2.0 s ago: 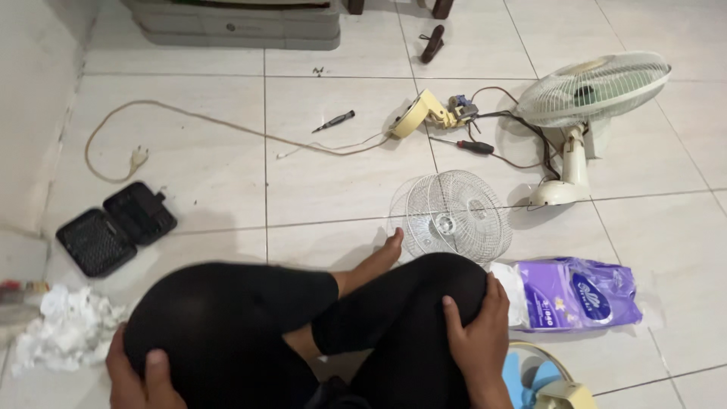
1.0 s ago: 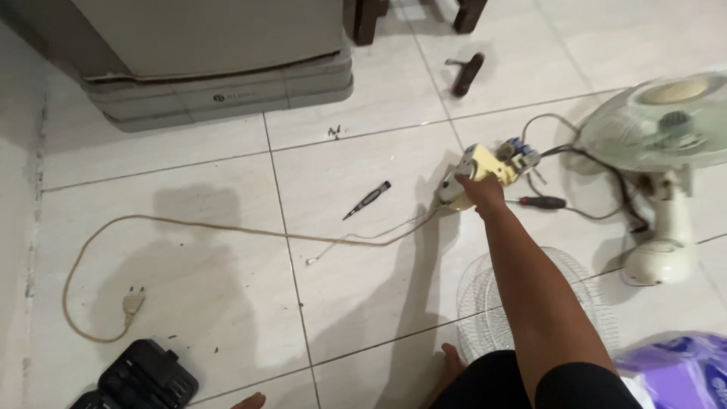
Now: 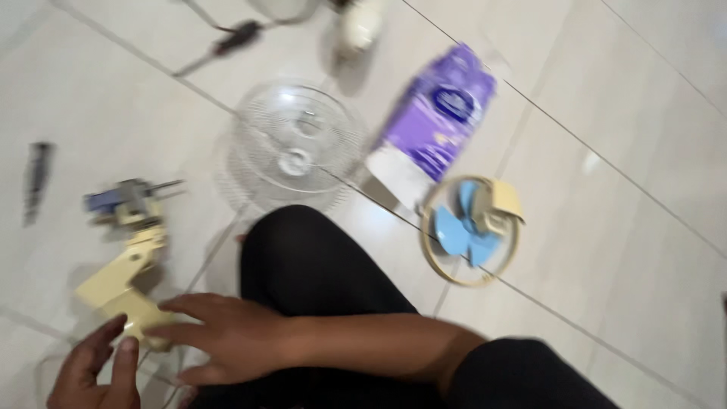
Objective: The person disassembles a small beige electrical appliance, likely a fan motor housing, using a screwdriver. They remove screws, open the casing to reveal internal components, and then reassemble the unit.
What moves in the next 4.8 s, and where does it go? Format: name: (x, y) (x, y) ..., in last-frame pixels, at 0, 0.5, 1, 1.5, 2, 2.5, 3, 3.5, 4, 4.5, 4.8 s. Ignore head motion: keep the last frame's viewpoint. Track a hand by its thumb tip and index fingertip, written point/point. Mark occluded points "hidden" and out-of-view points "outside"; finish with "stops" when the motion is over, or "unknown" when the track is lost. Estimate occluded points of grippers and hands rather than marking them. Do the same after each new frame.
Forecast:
fan motor with beige stand and cord: (127, 270) (165, 262) (165, 262) (165, 262) (165, 262) (165, 262) (183, 238) (175, 243) (138, 251) (163, 315) (170, 337)
beige vented motor cover: (502, 202) (517, 210) (549, 214) (565, 225) (576, 201) (150, 391) outside outside outside outside outside
left hand: (138, 338)/(125, 320) (323, 278)/(320, 252) (358, 264)/(355, 238) (391, 273)/(390, 248) (379, 288)/(373, 262) outside/(53, 364) outside outside outside outside outside
right hand: (191, 372)/(171, 322) (499, 218)/(551, 201) (567, 228)/(570, 212) (584, 239)/(564, 221) (586, 209)/(590, 190) (199, 276)/(176, 313) (175, 174)/(193, 193) (151, 185)/(163, 197) (118, 173)/(91, 191) (108, 221)/(66, 272) (109, 248)/(69, 280)

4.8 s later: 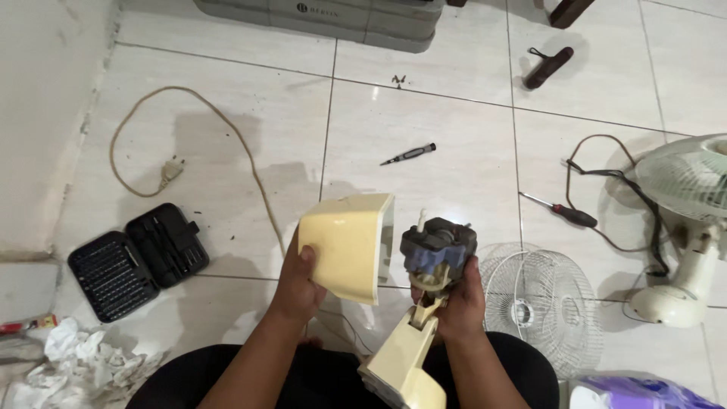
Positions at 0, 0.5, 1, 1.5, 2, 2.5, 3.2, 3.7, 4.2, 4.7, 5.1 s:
fan motor with beige stand and cord: (423, 316) (402, 317) (388, 331) (387, 343) (360, 336) (386, 341) (397, 364) (393, 361) (394, 366) (383, 356) (377, 361)
beige vented motor cover: (345, 247) (363, 247) (394, 258) (395, 273) (371, 244) (394, 244) (386, 256) (386, 256) (384, 265) (384, 259) (373, 262)
left hand: (302, 249)/(328, 215) (338, 265)/(343, 216) (376, 290)/(356, 214) (372, 311)/(364, 225) (371, 257)/(338, 217) (388, 287)/(357, 215) (398, 311)/(363, 218) (400, 308)/(367, 221) (375, 297)/(323, 234) (381, 287)/(350, 243) (372, 281)/(345, 247)
right hand: (479, 256)/(435, 240) (428, 272)/(452, 224) (429, 286)/(450, 236) (444, 308)/(473, 257) (431, 252)/(401, 233) (425, 236)/(383, 219) (430, 240)/(372, 230) (432, 265)/(382, 235) (422, 246)/(371, 238) (415, 249)/(377, 240) (403, 251)/(376, 245)

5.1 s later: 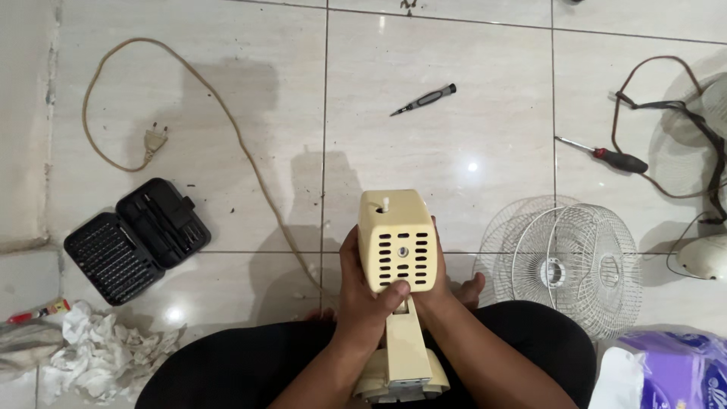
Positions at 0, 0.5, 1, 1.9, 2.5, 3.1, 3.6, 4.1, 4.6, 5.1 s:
left hand: (405, 278)/(365, 225) (397, 272)/(347, 220) (389, 284)/(362, 220) (393, 299)/(361, 220) (394, 302)/(361, 222) (395, 304)/(360, 222) (403, 311)/(362, 222) (406, 309)/(360, 222) (402, 301)/(362, 221) (386, 261)/(352, 225)
right hand: (429, 221)/(398, 214) (422, 229)/(396, 220) (376, 309)/(423, 209) (387, 304)/(424, 213) (388, 304)/(425, 217) (384, 308)/(422, 219) (388, 313)/(426, 220) (389, 312)/(422, 219) (393, 311)/(423, 216) (386, 286)/(410, 200)

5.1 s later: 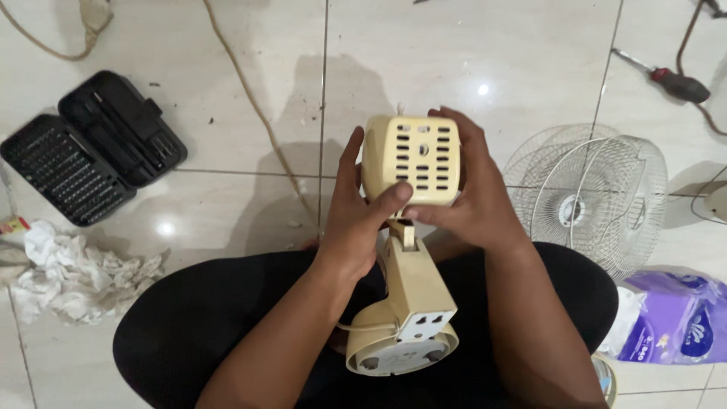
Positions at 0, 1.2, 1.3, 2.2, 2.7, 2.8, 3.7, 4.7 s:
fan motor with beige stand and cord: (413, 278) (413, 279) (414, 281) (411, 294) (408, 294) (409, 295) (414, 290) (417, 265)
beige vented motor cover: (412, 160) (414, 158) (413, 159) (423, 177) (426, 178) (425, 177) (424, 174) (423, 167)
left hand: (408, 186)/(362, 135) (411, 189)/(361, 127) (411, 191)/(361, 127) (416, 246)/(369, 124) (419, 249)/(370, 126) (418, 245)/(369, 128) (415, 232)/(367, 130) (423, 205)/(372, 125)
right hand: (402, 214)/(443, 108) (399, 221)/(446, 108) (398, 222)/(446, 107) (404, 251)/(467, 134) (406, 253)/(469, 132) (402, 249)/(467, 133) (400, 244)/(465, 135) (468, 254)/(513, 94)

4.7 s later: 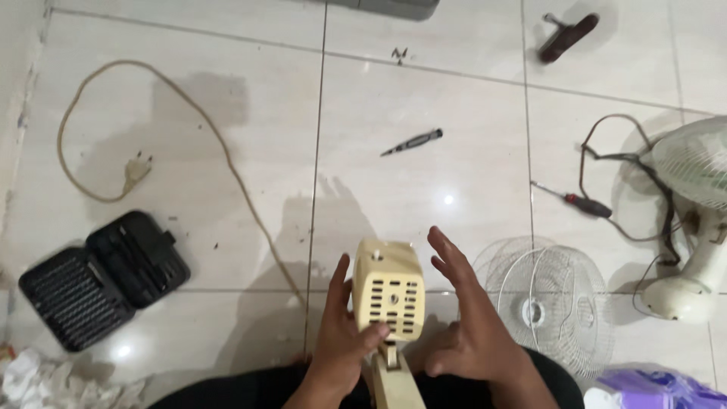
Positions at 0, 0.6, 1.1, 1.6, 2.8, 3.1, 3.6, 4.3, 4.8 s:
fan motor with beige stand and cord: (394, 381) hidden hidden hidden (381, 303) (386, 331) (401, 364) (406, 360) (407, 362)
beige vented motor cover: (390, 290) (376, 292) (362, 291) (364, 285) (373, 249) (374, 250) (393, 264) (396, 262) (402, 264)
small metal screw: hidden (403, 63) (403, 63) (403, 63) (444, 136) (469, 228) (464, 270) (431, 277) (429, 276)
left hand: (391, 323)/(347, 256) (339, 273)/(369, 270) (329, 275)/(357, 267) (327, 270)/(358, 260) (373, 279)/(333, 228) (383, 282)/(334, 225) (399, 301)/(351, 236) (403, 299)/(353, 236) (403, 298)/(357, 236)
right hand: (427, 365)/(441, 237) (406, 102)/(414, 75) (394, 88)/(397, 75) (425, 99)/(424, 86) (450, 133)/(447, 117) (481, 225)/(483, 217) (472, 273)/(485, 262) (434, 285)/(447, 277) (433, 284)/(448, 282)

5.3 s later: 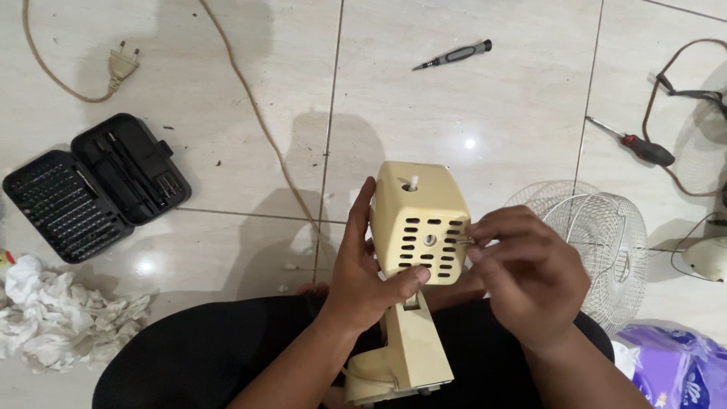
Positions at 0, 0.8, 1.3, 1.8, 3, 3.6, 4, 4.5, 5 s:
fan motor with beige stand and cord: (416, 336) (418, 336) (410, 318) hidden hidden hidden hidden (399, 290) (399, 291)
beige vented motor cover: (421, 223) (422, 224) (413, 217) (406, 228) (396, 225) (404, 234) (403, 233) (401, 212) (403, 216)
small metal screw: (466, 241) (497, 222) (459, 119) hidden (419, 25) stops
small metal screw: outside outside outside outside outside outside (430, 39) (415, 109) (417, 127)
left hand: (423, 271)/(371, 184) (427, 272)/(373, 185) (414, 254)/(371, 179) (368, 214)/(381, 199) (383, 233)/(360, 197) (378, 240)/(366, 214) (376, 240)/(364, 213) (399, 243)/(366, 182) (400, 246)/(368, 188)
right hand: (478, 251)/(496, 250) (511, 221)/(511, 213) (470, 128)/(476, 119) (431, 23)/(433, 16) outside outside outside (420, 116)/(418, 110) (449, 65)/(438, 50)

